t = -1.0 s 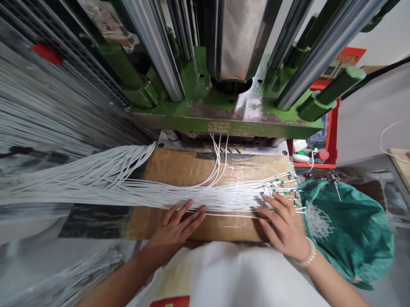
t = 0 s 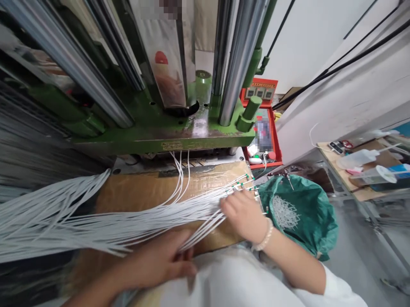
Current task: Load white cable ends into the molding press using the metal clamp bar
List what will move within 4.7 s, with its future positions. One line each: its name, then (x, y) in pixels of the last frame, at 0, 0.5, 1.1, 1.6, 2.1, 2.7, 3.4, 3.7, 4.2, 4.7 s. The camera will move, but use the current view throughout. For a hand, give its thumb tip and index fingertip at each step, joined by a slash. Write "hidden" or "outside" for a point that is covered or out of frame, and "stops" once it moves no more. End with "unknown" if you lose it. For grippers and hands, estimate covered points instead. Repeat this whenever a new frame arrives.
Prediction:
metal clamp bar with brass pegs: (195, 162) (195, 162) (195, 162) (198, 160) (206, 174) stops
small bunch of white cables: (200, 233) (198, 217) (206, 208) (198, 203) (188, 197) (192, 198) (191, 189) (188, 183) (192, 188) (190, 191)
left hand: (193, 253)/(190, 250) (216, 214)/(209, 226) (223, 200)/(222, 206) (208, 192)/(210, 201) (195, 187)/(196, 198) (212, 190)/(206, 198) (195, 180)/(196, 183) (188, 169)/(187, 173) (210, 178)/(204, 184) (211, 180)/(205, 188)
right hand: (222, 211)/(219, 208) (223, 201)/(217, 192) (231, 197)/(221, 166) (202, 165)/(202, 156) (215, 188)/(209, 182) unknown

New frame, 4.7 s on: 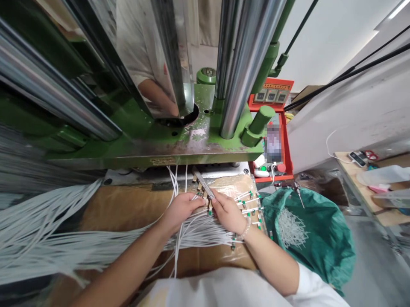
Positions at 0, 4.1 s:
metal clamp bar with brass pegs: (206, 188) (212, 208)
left hand: (208, 201)/(201, 208) (140, 203)/(137, 195)
right hand: (211, 198)/(204, 193) (216, 176)/(212, 170)

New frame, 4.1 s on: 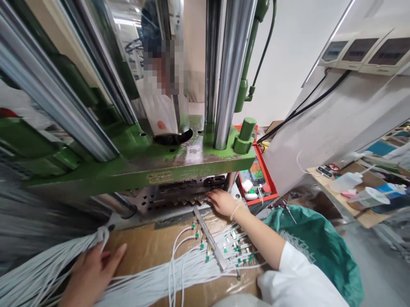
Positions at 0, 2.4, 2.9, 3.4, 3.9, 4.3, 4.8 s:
metal clamp bar with brass pegs: (190, 201) (183, 196) stops
small bunch of white cables: (177, 247) (175, 205) (113, 212) stops
left hand: (121, 243)/(118, 236) (164, 244)/(172, 229) unknown

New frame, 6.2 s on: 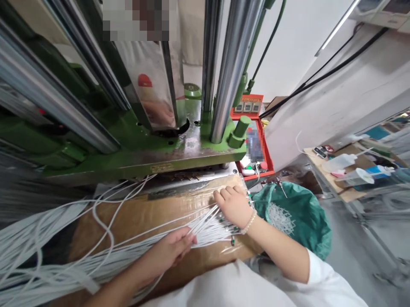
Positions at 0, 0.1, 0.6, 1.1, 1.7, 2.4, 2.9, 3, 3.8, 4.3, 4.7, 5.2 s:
metal clamp bar with brass pegs: (184, 176) (184, 176) (184, 176) (183, 175) (203, 188) stops
small bunch of white cables: (199, 224) (201, 226) (194, 230) (180, 241) (184, 221) (186, 218) (184, 212) (186, 213) (186, 218) (177, 210) stops
left hand: (202, 233)/(196, 245) (205, 230)/(200, 243) (210, 217)/(207, 227) (181, 232)/(184, 245) (189, 208)/(193, 215) (208, 202)/(198, 213) (199, 192)/(192, 199) (202, 194)/(193, 204) (203, 196)/(192, 205) (163, 187)/(168, 189) (173, 187)/(177, 183) (196, 192)/(192, 196)
right hand: (213, 202)/(212, 196) (211, 207)/(209, 201) (205, 198)/(202, 181) (193, 182)/(187, 171) (209, 204)/(204, 198) (207, 195)/(199, 194) (206, 193)/(199, 196) (206, 193)/(199, 196) (205, 196)/(197, 192) (201, 213)/(198, 193) stops

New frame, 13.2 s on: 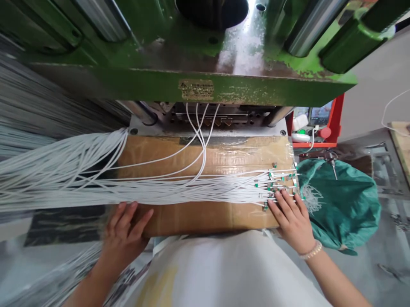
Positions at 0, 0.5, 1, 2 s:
small bunch of white cables: hidden hidden (197, 184) (235, 186)
left hand: (146, 227)/(154, 216) (176, 207)/(178, 194) (141, 188)/(147, 187) (164, 183)/(177, 178)
right hand: (280, 213)/(267, 202) (273, 208)/(270, 189) (264, 183)/(245, 174) (305, 188)/(299, 182)

